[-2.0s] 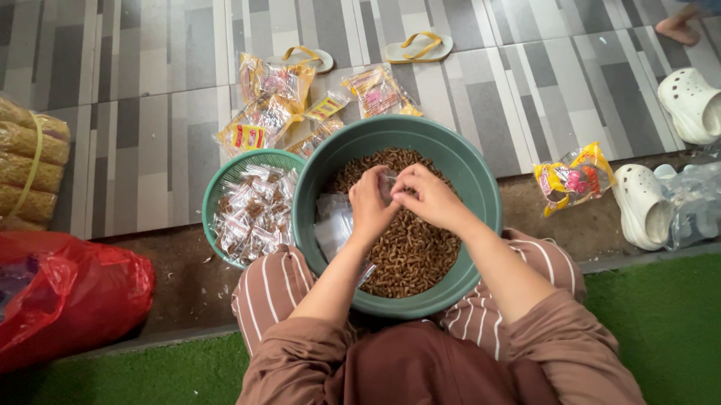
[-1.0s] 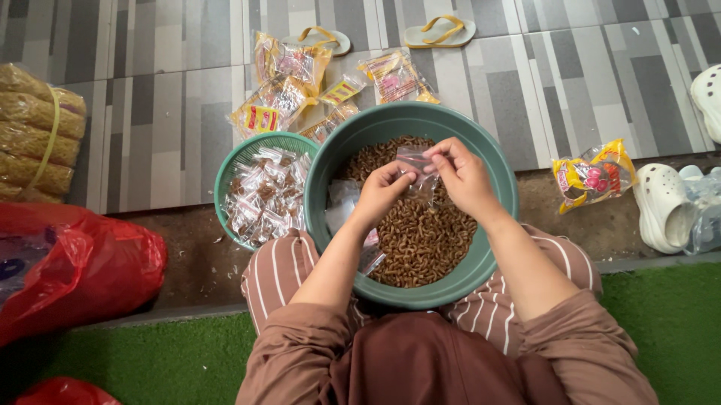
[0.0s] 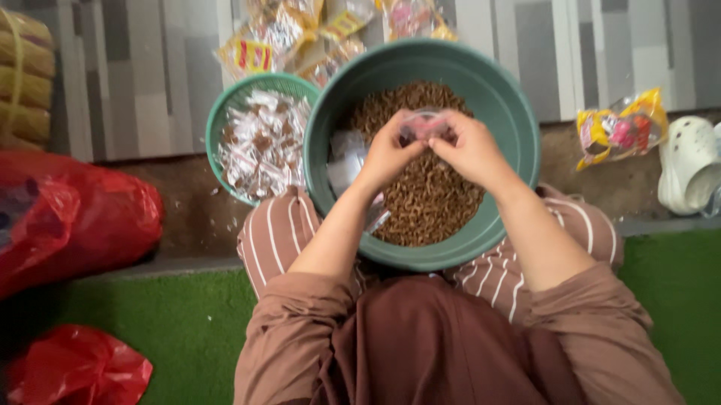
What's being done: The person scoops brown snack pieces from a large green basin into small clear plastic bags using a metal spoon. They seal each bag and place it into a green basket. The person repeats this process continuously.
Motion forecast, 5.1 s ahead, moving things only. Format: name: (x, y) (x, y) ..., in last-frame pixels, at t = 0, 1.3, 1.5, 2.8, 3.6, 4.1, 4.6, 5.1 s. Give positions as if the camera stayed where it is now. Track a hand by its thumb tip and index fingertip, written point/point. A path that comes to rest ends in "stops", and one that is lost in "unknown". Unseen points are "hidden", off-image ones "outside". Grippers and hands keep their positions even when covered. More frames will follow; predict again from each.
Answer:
small clear zip bag: hidden hidden hidden hidden (374, 224) (374, 219) (401, 171) (415, 160)
left hand: (426, 145)/(424, 124) (408, 128)/(409, 127) (408, 130)/(409, 127) (400, 122)/(399, 124) (300, 105)/(289, 91) (395, 152)/(388, 125) (393, 171)/(405, 153) (413, 152)/(416, 138)
right hand: (431, 141)/(429, 131) (442, 130)/(447, 118) (442, 132)/(442, 112) (434, 144)/(429, 120) (393, 231)/(384, 219) (396, 222)/(384, 217) (399, 183)/(400, 176) (426, 164)/(431, 169)

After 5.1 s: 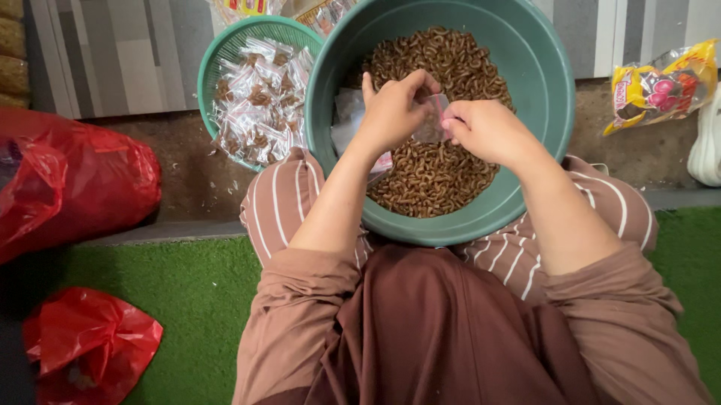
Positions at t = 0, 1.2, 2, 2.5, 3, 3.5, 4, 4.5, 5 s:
small clear zip bag: (431, 118) (425, 76) (414, 81) (412, 81) (412, 81) (402, 81) (417, 113) (431, 113) (431, 112)
metal spoon: hidden hidden hidden (466, 104) (439, 129) (454, 98) (471, 111) (478, 107) (477, 103)
left hand: (430, 110)/(434, 93) (439, 93)/(434, 101) (434, 92)/(422, 68) (434, 90)/(406, 38) (429, 94)/(405, 35) (420, 96)/(397, 45) (422, 131)/(419, 85) (433, 133)/(434, 94) (441, 132)/(433, 89)
right hand: (443, 123)/(449, 129) (453, 95)/(441, 85) (471, 101)/(475, 86) (486, 109)/(485, 113) (453, 133)/(436, 129) (475, 105)/(459, 99) (496, 112)/(477, 103) (499, 113)/(483, 104) (503, 109)/(488, 99)

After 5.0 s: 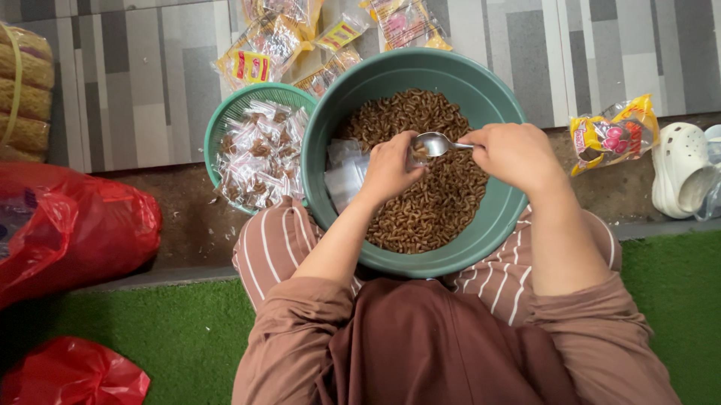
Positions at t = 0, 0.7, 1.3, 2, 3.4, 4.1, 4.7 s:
small clear zip bag: (416, 154) (383, 145) (393, 147) (426, 126) (420, 143) (416, 146) (378, 126)
metal spoon: (449, 145) (473, 123) hidden hidden hidden hidden hidden
left hand: (425, 171)/(416, 135) (362, 130)/(390, 77) (406, 133)/(392, 76) (415, 134)/(423, 121) (416, 136)/(413, 136) (411, 136)/(409, 138) (360, 115)/(363, 113)
right hand: (476, 150)/(463, 142) (500, 137)/(482, 122) (468, 153)/(466, 148) (447, 114)/(442, 114) (432, 141)/(423, 125) (425, 144)/(421, 124) (435, 137)/(436, 114)

